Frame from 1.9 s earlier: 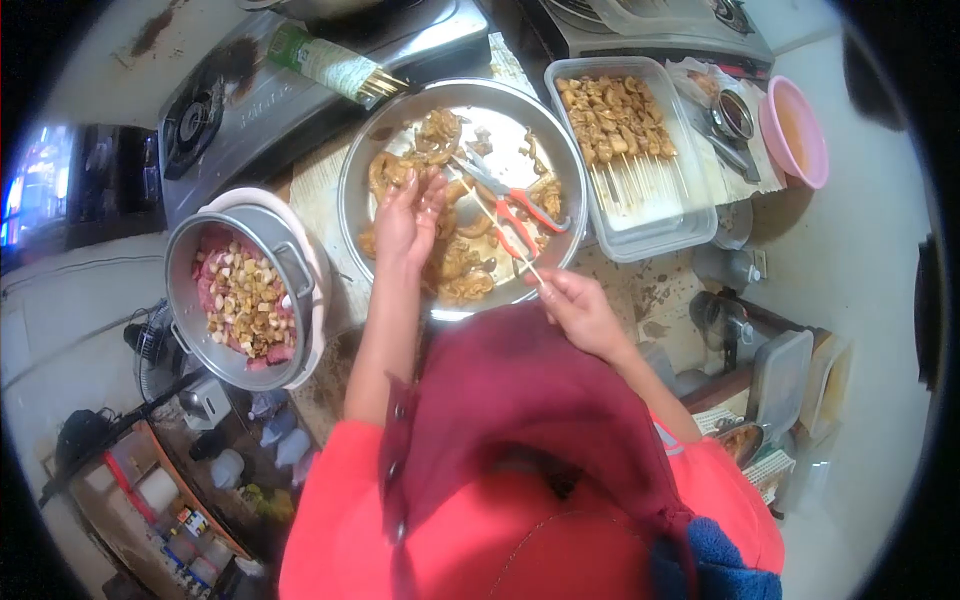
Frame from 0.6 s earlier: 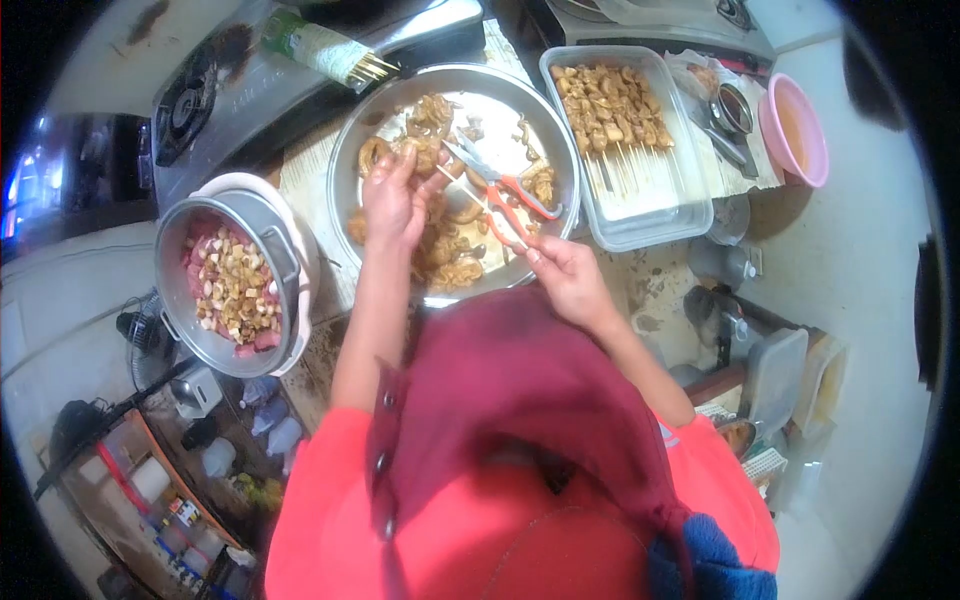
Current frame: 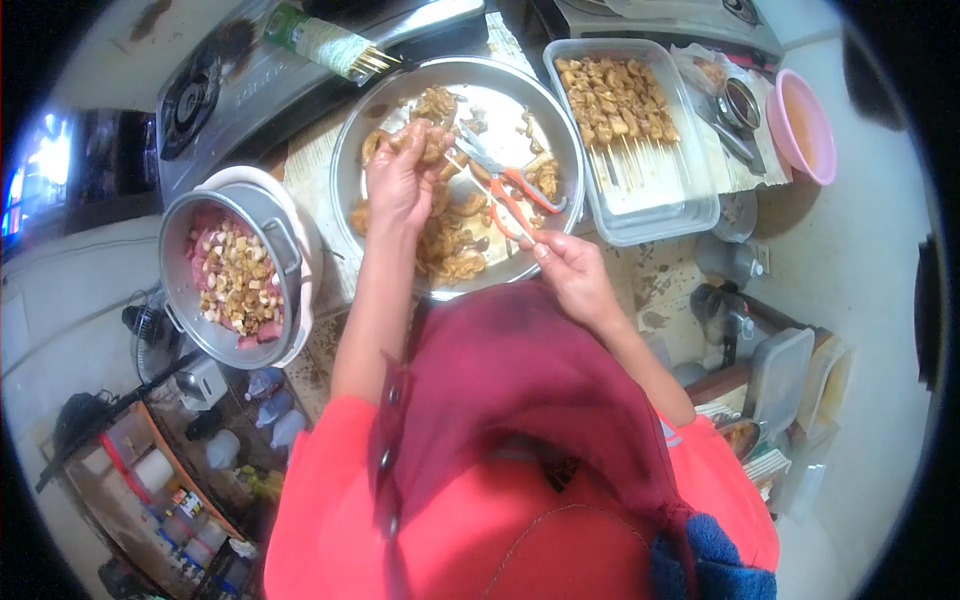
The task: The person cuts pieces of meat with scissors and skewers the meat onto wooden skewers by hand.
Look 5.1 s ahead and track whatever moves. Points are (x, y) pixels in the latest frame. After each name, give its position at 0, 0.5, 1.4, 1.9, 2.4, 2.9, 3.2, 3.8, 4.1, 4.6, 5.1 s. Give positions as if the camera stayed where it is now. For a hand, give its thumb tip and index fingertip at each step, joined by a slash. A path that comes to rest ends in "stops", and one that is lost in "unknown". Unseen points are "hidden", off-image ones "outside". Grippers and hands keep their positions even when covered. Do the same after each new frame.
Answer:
wooden skewer: (489, 195) (498, 205) (496, 206) (462, 219) (444, 213) (468, 161) (481, 172) (530, 167) (543, 162) (483, 224) (483, 224)
folded piece of brown meat: (429, 142) (441, 150) (440, 157) (399, 162) (405, 167) (487, 182) (508, 194) (538, 189) (549, 184) (508, 243) (508, 243)
small strip of brown meat: hidden hidden hidden hidden hidden hidden hidden (465, 202) (474, 199) (399, 212) (412, 189)
left hand: (417, 129)/(422, 125) (434, 134)/(443, 131) (421, 139)/(439, 135) (379, 146)/(386, 136) (388, 154)/(401, 147) (441, 231)/(440, 225) (447, 259)/(439, 248) (470, 209)/(459, 195) (484, 209)/(471, 194) (411, 213)/(409, 209) (415, 175)/(411, 171)
right hand: (538, 249)/(524, 246) (538, 252)/(525, 248) (538, 253)/(524, 251) (510, 256)/(505, 258) (490, 242)/(483, 241) (506, 196)/(499, 207) (530, 219)/(523, 223) (553, 219)/(551, 216) (558, 218)/(555, 220) (501, 204)/(513, 191) (510, 217)/(511, 206)

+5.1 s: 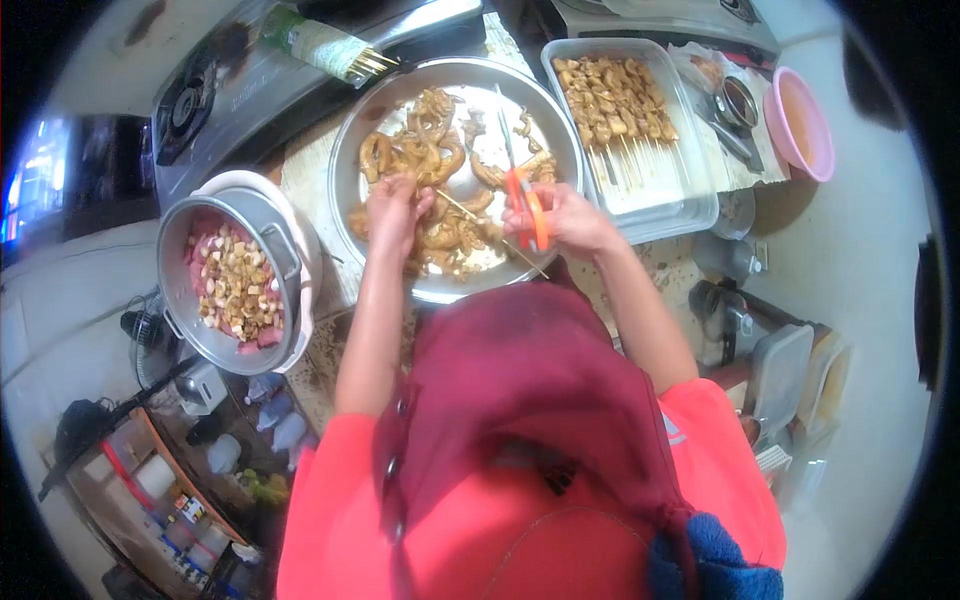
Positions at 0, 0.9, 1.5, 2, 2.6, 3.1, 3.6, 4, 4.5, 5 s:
wooden skewer: (487, 229) (487, 229) (487, 229) (483, 207) (442, 203) (434, 216) (456, 204) (470, 180) (452, 202) (450, 198)
orange-handled scissors: (516, 177) (473, 219) (508, 161) stops
folded piece of brown meat: (512, 249) (512, 249) (512, 249) (507, 221) (490, 227) (483, 238) (498, 228) (512, 215) (496, 229) (493, 223)
small strip of brown meat: (411, 192) (421, 193) (417, 189) (415, 178) (400, 157) (391, 157) (405, 158) (417, 162) (401, 165) (399, 166)
left hand: (414, 178)/(409, 174) (431, 194)/(434, 198) (404, 176)/(426, 175) (401, 173)/(415, 160) (397, 158)/(402, 144) (392, 154)/(383, 145) (403, 153)/(393, 148) (412, 157)/(413, 147) (404, 162)/(405, 153) (396, 158)/(407, 150)
right hand: (511, 220)/(511, 209) (472, 236)/(493, 261) (516, 181)/(524, 170) (537, 236)/(539, 237) (539, 246)/(527, 243) (536, 255)/(526, 255) (539, 253)/(533, 251) (550, 247)/(538, 242) (541, 252)/(532, 249) (539, 247)/(531, 247)

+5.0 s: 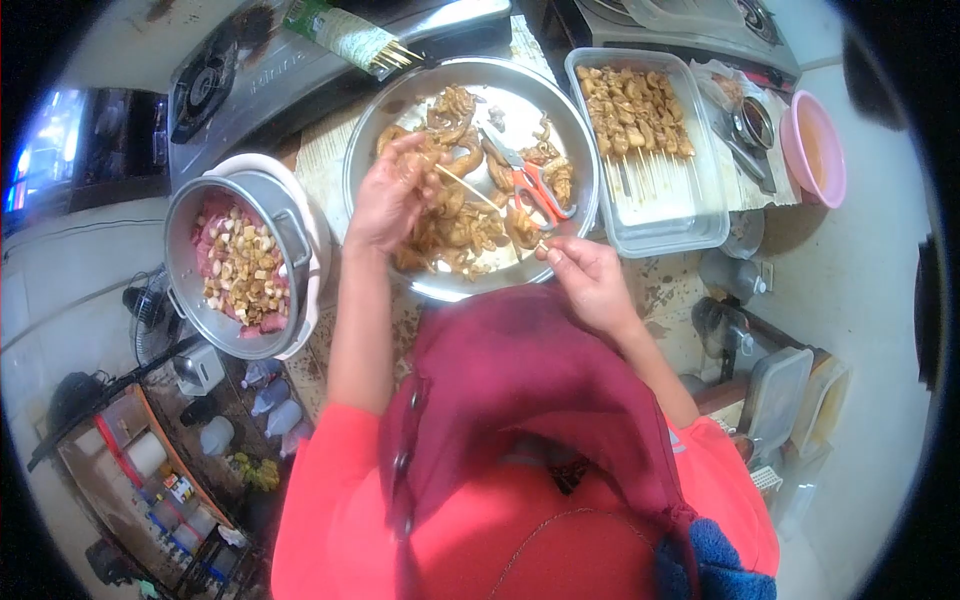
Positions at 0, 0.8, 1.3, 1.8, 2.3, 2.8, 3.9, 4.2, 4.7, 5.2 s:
wooden skewer: (489, 202) (494, 208) (492, 189) (489, 191) (488, 209) (475, 213) (459, 211) (458, 215) (453, 207) (453, 191)
folded piece of brown meat: (523, 229) (530, 228) (526, 218) (531, 224) (528, 235) (512, 242) (491, 240) (493, 238) (486, 235) (480, 219)
small strip of brown meat: (418, 162) (416, 175) (435, 152) (424, 154) (416, 165) (415, 169) (413, 171) (408, 180) (408, 172) (438, 180)
left hand: (416, 154)/(427, 146) (414, 160)/(433, 158) (412, 146)/(418, 132) (416, 138)/(417, 123) (414, 157)/(421, 146) (404, 149)/(421, 143) (392, 149)/(406, 141) (387, 154)/(401, 147) (388, 145)/(402, 139) (421, 151)/(435, 149)
right hand: (553, 254)/(545, 252) (563, 255)/(552, 250) (554, 250)/(541, 243) (565, 247)/(554, 242) (560, 253)/(549, 250) (542, 260)/(531, 260) (525, 261)/(513, 265) (525, 259)/(514, 260) (515, 254)/(501, 260) (506, 242)/(495, 243)

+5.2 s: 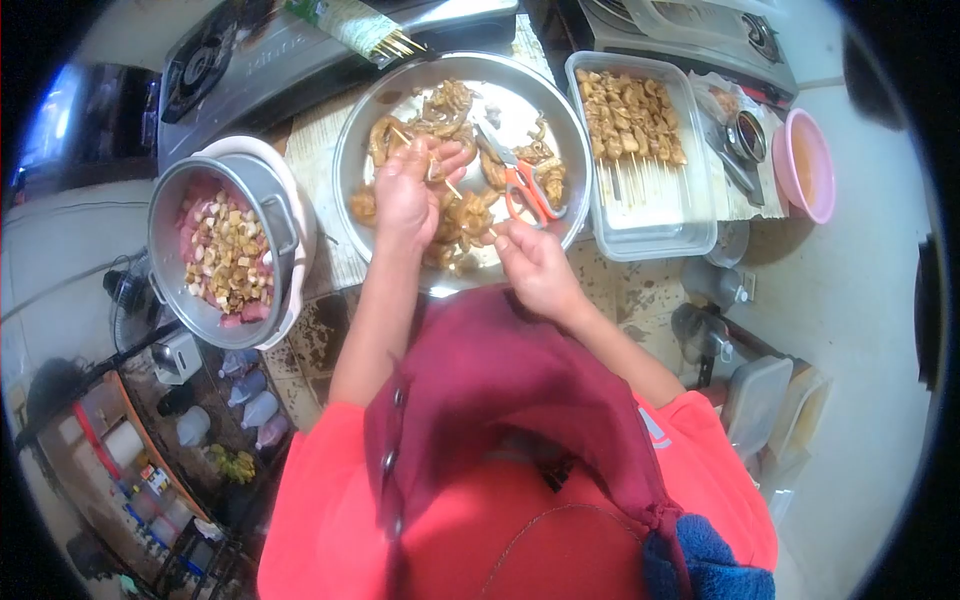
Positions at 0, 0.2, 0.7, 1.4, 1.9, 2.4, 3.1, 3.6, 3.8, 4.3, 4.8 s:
wooden skewer: (449, 184) (446, 172) (472, 159) (558, 149) (552, 159) (546, 160) (552, 170) (542, 177) (507, 192) (497, 202) (493, 202)
folded piece of brown meat: (474, 214) (473, 207) (494, 190) (566, 186) (556, 194) (558, 197) (561, 203) (555, 212) (536, 223) (532, 234) (527, 237)
small strip of brown meat: (434, 172) (449, 176) (480, 173) (563, 172) (553, 180) (553, 184) (557, 190) (549, 198) (526, 209) (521, 222) (516, 225)
chunk of brown meat: hidden hidden hidden hidden hidden hidden (455, 200) (435, 166) (430, 152) (428, 153) (436, 151)
left hand: (419, 142)/(432, 142) (433, 144)/(444, 146) (437, 152)/(449, 148) (433, 193)/(423, 181) (471, 210)/(455, 197) (412, 162)/(402, 149) (459, 213)/(447, 201) (442, 164)/(439, 156) (426, 153)/(427, 146) (432, 150)/(433, 142) (436, 148)/(437, 138)
right hand: (499, 239)/(487, 239) (495, 231)/(486, 231) (513, 217)/(501, 217) (578, 211)/(566, 207) (571, 222)/(560, 219) (571, 222)/(559, 223) (577, 225)/(565, 228) (570, 236)/(558, 237) (559, 248)/(546, 244) (557, 257)/(547, 256) (553, 258)/(542, 259)

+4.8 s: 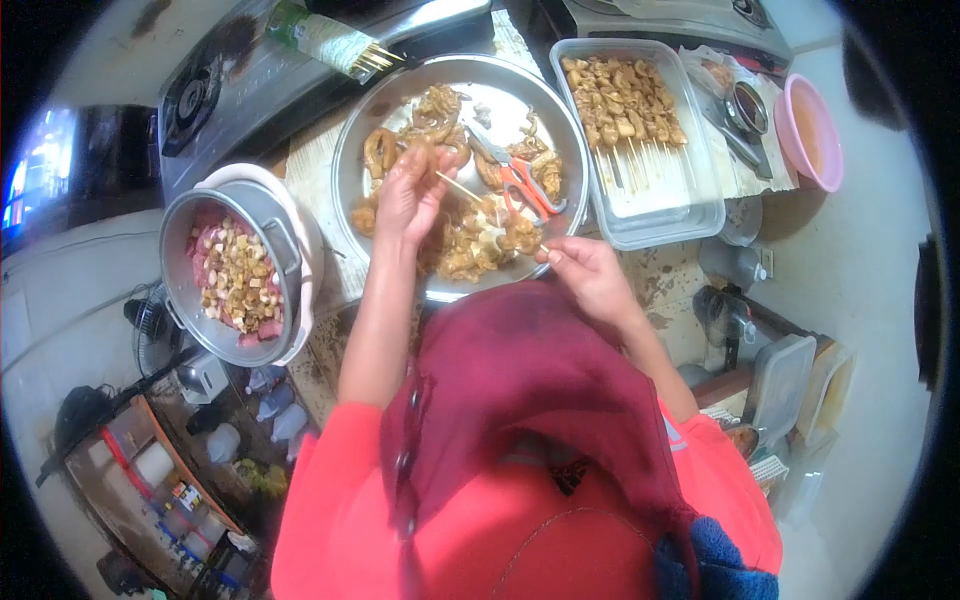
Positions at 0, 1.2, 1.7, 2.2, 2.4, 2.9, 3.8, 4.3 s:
wooden skewer: (485, 204) (489, 191) (480, 194) (477, 197) (478, 204) (471, 197) (464, 187) (509, 175)
folded piece of brown meat: (522, 235) (518, 223) (513, 227) (515, 234) (519, 237) (507, 231) (494, 216) (539, 197)
small strip of brown meat: (510, 225) (509, 212) (504, 215) (506, 224) (508, 227) (497, 219) (485, 206) (530, 190)
chunk of brown meat: (425, 159) (441, 148) (431, 155) (424, 154) (424, 158) (422, 164) (459, 186) (516, 179)
left hand: (423, 156)/(424, 146) (430, 140)/(440, 136) (411, 152)/(422, 137) (412, 140)/(419, 131) (419, 146)/(426, 142) (410, 150)/(425, 147) (436, 158)/(447, 161) (461, 232)/(440, 225)
right hand: (550, 255)/(539, 256) (542, 249)/(532, 243) (538, 248)/(529, 244) (540, 251)/(531, 250) (544, 254)/(535, 253) (531, 251)/(520, 251) (522, 247)/(520, 247) (558, 216)/(547, 217)

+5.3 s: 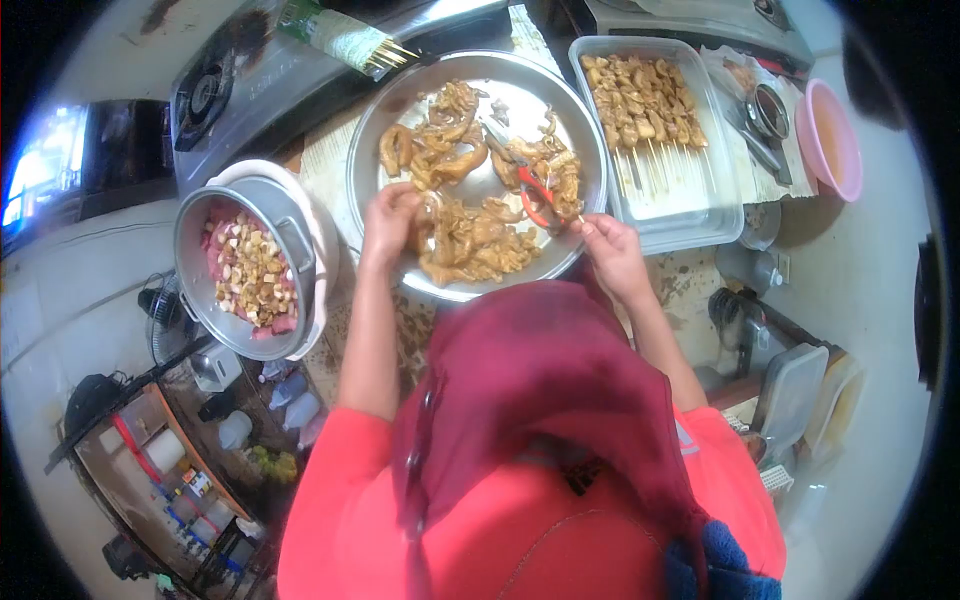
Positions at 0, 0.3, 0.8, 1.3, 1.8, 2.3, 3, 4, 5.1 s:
wooden skewer: (531, 175) (530, 177) (528, 179) (525, 183) (501, 215) (506, 220) (506, 220) hidden hidden
orange-handled scissors: (523, 171) (523, 171) (523, 171) (523, 171) (523, 171) (530, 170) (522, 206) (498, 210) (497, 169)
folded piece of brown meat: (564, 206) (558, 203) (558, 206) (553, 214) (536, 231) (538, 239) hidden hidden hidden
small strip of brown meat: (554, 195) (548, 193) (549, 196) (543, 203) (526, 224) (527, 230) hidden hidden hidden
chunk of brown meat: (542, 181) (538, 181) (536, 184) (532, 190) (506, 211) (512, 222) hidden hidden hidden
long piece of brown meat: hidden hidden (414, 221) (381, 189) (389, 185) (416, 181) (427, 178) (460, 173) (444, 189)
left hand: (419, 197)/(416, 189) (400, 182)/(398, 169) (420, 225)/(401, 206) (391, 191)/(396, 183) (407, 188)/(410, 181) (420, 175)/(424, 175) (434, 176)/(434, 172) (468, 181)/(460, 170) (429, 177)/(446, 174)
right hand: (584, 226)/(571, 225) (578, 229)/(566, 227) (578, 230)/(565, 229) (575, 234)/(563, 234) (560, 250)/(551, 246) (564, 221)/(567, 212) (531, 230)/(527, 218) (495, 220)/(493, 242) (535, 197)/(538, 179)

